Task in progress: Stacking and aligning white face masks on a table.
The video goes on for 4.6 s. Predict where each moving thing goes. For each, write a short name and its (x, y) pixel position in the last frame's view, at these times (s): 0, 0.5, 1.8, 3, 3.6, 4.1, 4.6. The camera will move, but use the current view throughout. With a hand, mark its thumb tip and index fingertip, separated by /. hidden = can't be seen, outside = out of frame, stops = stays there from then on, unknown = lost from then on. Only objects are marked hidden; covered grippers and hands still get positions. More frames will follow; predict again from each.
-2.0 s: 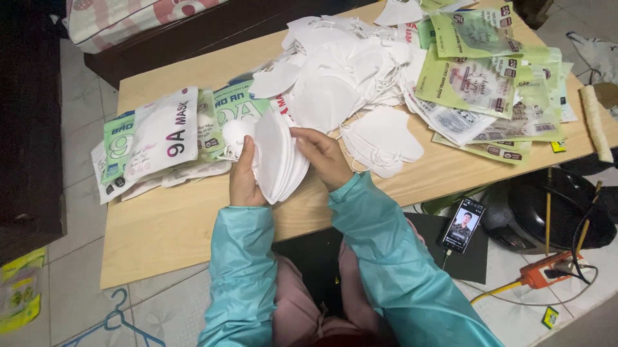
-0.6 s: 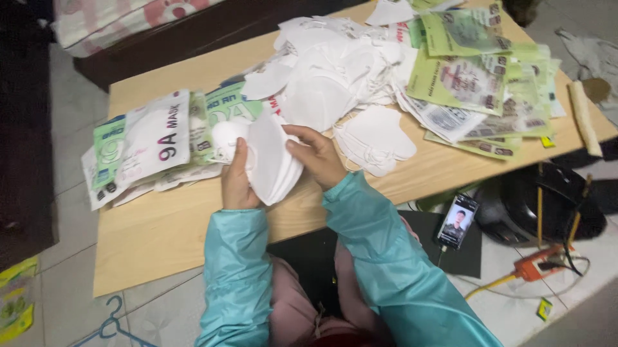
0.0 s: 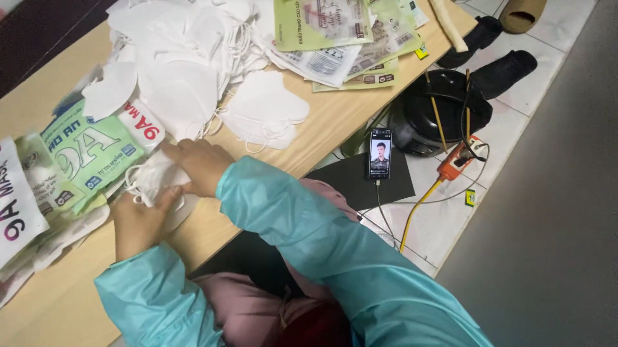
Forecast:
stack of white face masks: (164, 183) (168, 181) (130, 178) (121, 177) (132, 170) (68, 198) (137, 159)
light green mask pouch: (323, 19) (323, 19) (323, 19) (315, 18) (310, 20) (197, 147) (211, 138)
left hand: (175, 188)/(161, 181) (172, 187)/(165, 179) (119, 186)/(108, 178) (116, 185)/(97, 180) (137, 189)/(115, 178) (49, 208)/(9, 223) (79, 193)/(99, 157)
right hand: (174, 192)/(162, 146) (190, 183)/(186, 161) (207, 188)/(208, 175) (286, 77)/(285, 64) (314, 60)/(312, 46) (150, 233)/(135, 169) (156, 151)/(154, 137)

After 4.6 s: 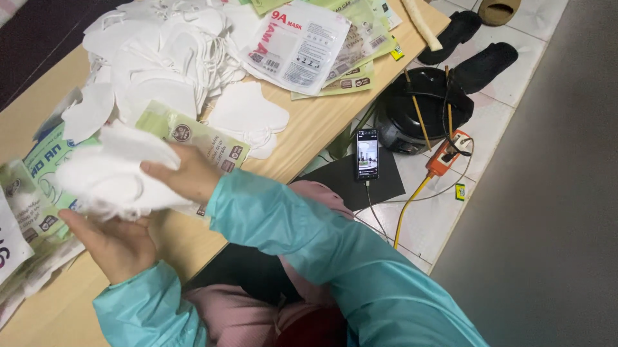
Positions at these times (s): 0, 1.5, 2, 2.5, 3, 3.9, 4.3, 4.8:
stack of white face masks: (124, 175) (187, 89) (175, 97) (164, 106) (158, 122) (169, 187) (177, 200) (170, 202)
light green mask pouch: (198, 149) (167, 194) (181, 207) (176, 209) (172, 214) (141, 223) (148, 223) (149, 226)
left hand: (65, 214)/(85, 176) (178, 227)/(184, 214) (224, 188)/(207, 180) (233, 184)/(215, 177) (202, 200)/(193, 187) (136, 210)/(132, 206) (148, 213)/(141, 205) (135, 214)/(130, 206)
right hand: (142, 166)/(140, 152) (208, 84)/(216, 79) (196, 93)/(203, 87) (187, 98)/(194, 93) (176, 111)/(184, 101) (191, 173)/(167, 157) (177, 191)/(166, 174) (173, 195)/(166, 179)

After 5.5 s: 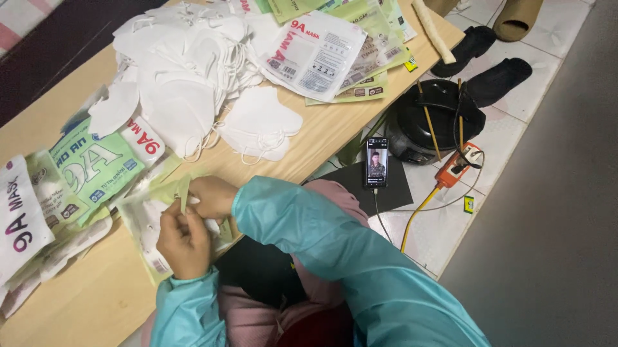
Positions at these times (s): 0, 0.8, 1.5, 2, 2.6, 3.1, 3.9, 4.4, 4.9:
light green mask pouch: (172, 224) (149, 243) outside (60, 174) stops
white folded face mask: (262, 118) (262, 118) (262, 118) (262, 118) (260, 112) (192, 163) (200, 187) (199, 187) hidden
white folded face mask: hidden hidden hidden hidden hidden (259, 121) (255, 115) (217, 120) (186, 174)
left hand: (187, 210)/(180, 202) (146, 268)/(134, 251) (31, 234)/outside (171, 183)/(154, 157) (212, 185)/(205, 172) (157, 170)/(178, 168) (164, 189)/(161, 173) (157, 179)/(158, 174) (158, 180)/(158, 175)
right hand: (185, 217)/(184, 213) (179, 224)/(162, 218) (185, 183)/(176, 173) (216, 195)/(208, 181) (260, 133)/(254, 118) (207, 179)/(204, 175) (263, 129)/(258, 124) (236, 137)/(234, 128) (204, 166)/(201, 162)

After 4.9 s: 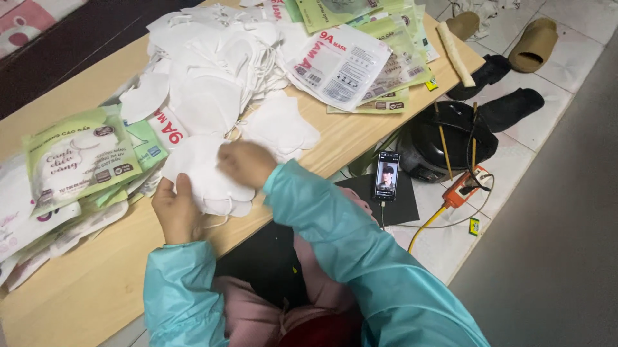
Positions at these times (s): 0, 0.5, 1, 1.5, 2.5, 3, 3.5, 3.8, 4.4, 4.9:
white folded face mask: (205, 169) (218, 173) (222, 184) hidden hidden hidden hidden hidden hidden hidden
white folded face mask: (280, 123) (274, 119) (220, 136) (203, 173) (215, 175) (213, 179) hidden hidden hidden hidden
white folded face mask: hidden hidden (280, 123) (280, 123) (272, 120) (234, 135) (209, 174) (217, 175) (215, 176) hidden
white folded face mask: hidden hidden hidden hidden hidden hidden (274, 124) (269, 122) (257, 125) (198, 171)
left hand: (176, 172)/(176, 167) (193, 180)/(188, 160) (189, 166)/(195, 165) (173, 177)/(170, 170) (184, 180)/(183, 167) (182, 168)/(182, 168) (183, 181)/(172, 170) (185, 181)/(177, 165) (181, 173)/(178, 166) (187, 175)/(174, 169)
right hand: (223, 163)/(220, 159) (281, 137)/(275, 125) (240, 159)/(231, 151) (219, 166)/(214, 157) (276, 138)/(274, 134) (244, 154)/(241, 145) (236, 156)/(229, 144) (272, 148)/(266, 139) (247, 152)/(245, 140) (216, 171)/(215, 168)

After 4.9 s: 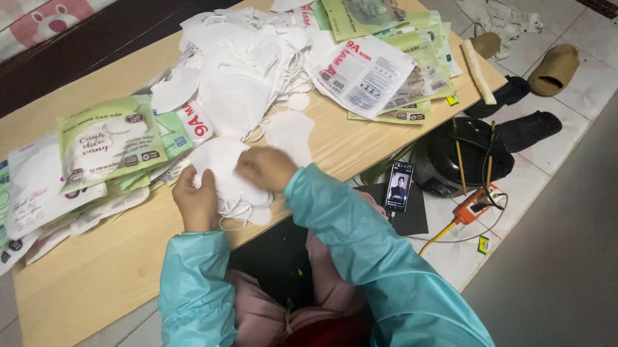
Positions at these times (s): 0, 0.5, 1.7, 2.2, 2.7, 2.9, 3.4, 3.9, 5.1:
white folded face mask: (290, 135) (286, 128) (210, 172) (159, 175) (158, 177) (162, 176) (161, 178) (177, 178) (181, 186)
small bunch of white masks: hidden hidden (234, 103) (233, 106) (243, 110) (252, 107) (253, 93) (275, 138) (241, 150)
left hand: (209, 169)/(197, 163) (198, 176)/(192, 160) (186, 173)/(177, 162) (139, 184)/(136, 167) (142, 184)/(143, 167) (145, 184)/(144, 167) (147, 185)/(146, 169) (162, 181)/(161, 166) (167, 168)/(173, 166)
right hand: (239, 168)/(238, 165) (288, 152)/(287, 142) (257, 116)/(260, 105) (250, 98)/(263, 74) (270, 95)/(276, 82) (280, 93)/(288, 67) (277, 77)/(278, 67) (287, 107)/(290, 95) (253, 120)/(256, 115)

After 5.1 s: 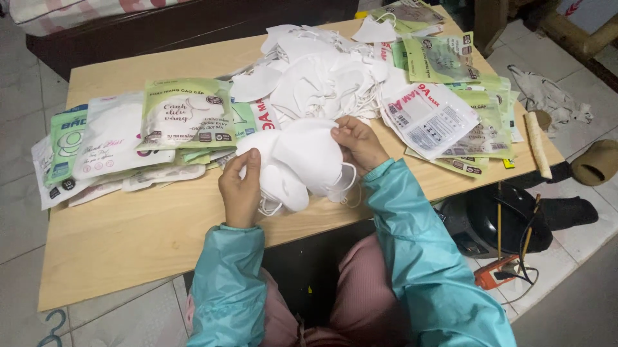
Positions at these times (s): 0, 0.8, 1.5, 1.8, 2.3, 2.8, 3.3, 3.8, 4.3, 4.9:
small bunch of white masks: (314, 154) (345, 160) (340, 169) (337, 171) (292, 179) (284, 170) (284, 169) (280, 174) (288, 185) (291, 181)
loose bunch of white masks: hidden hidden hidden hidden (344, 94) (337, 90) (340, 102) (334, 125) (336, 142) (334, 149)
left hand: (255, 152)/(256, 152) (277, 156)/(278, 154) (260, 167)/(263, 155) (258, 168)/(262, 158) (274, 169)/(271, 165) (262, 164)/(261, 160) (261, 163)/(260, 160) (257, 169)/(245, 149) (261, 177)/(269, 170) (266, 173)/(268, 158)
right hand: (333, 130)/(335, 127) (290, 156)/(282, 146) (353, 163)/(361, 148) (353, 137)/(356, 136) (275, 159)/(273, 149) (349, 89)/(378, 92) (342, 117)/(352, 120) (336, 142)/(338, 144) (342, 147)/(354, 138) (345, 161)/(353, 150)

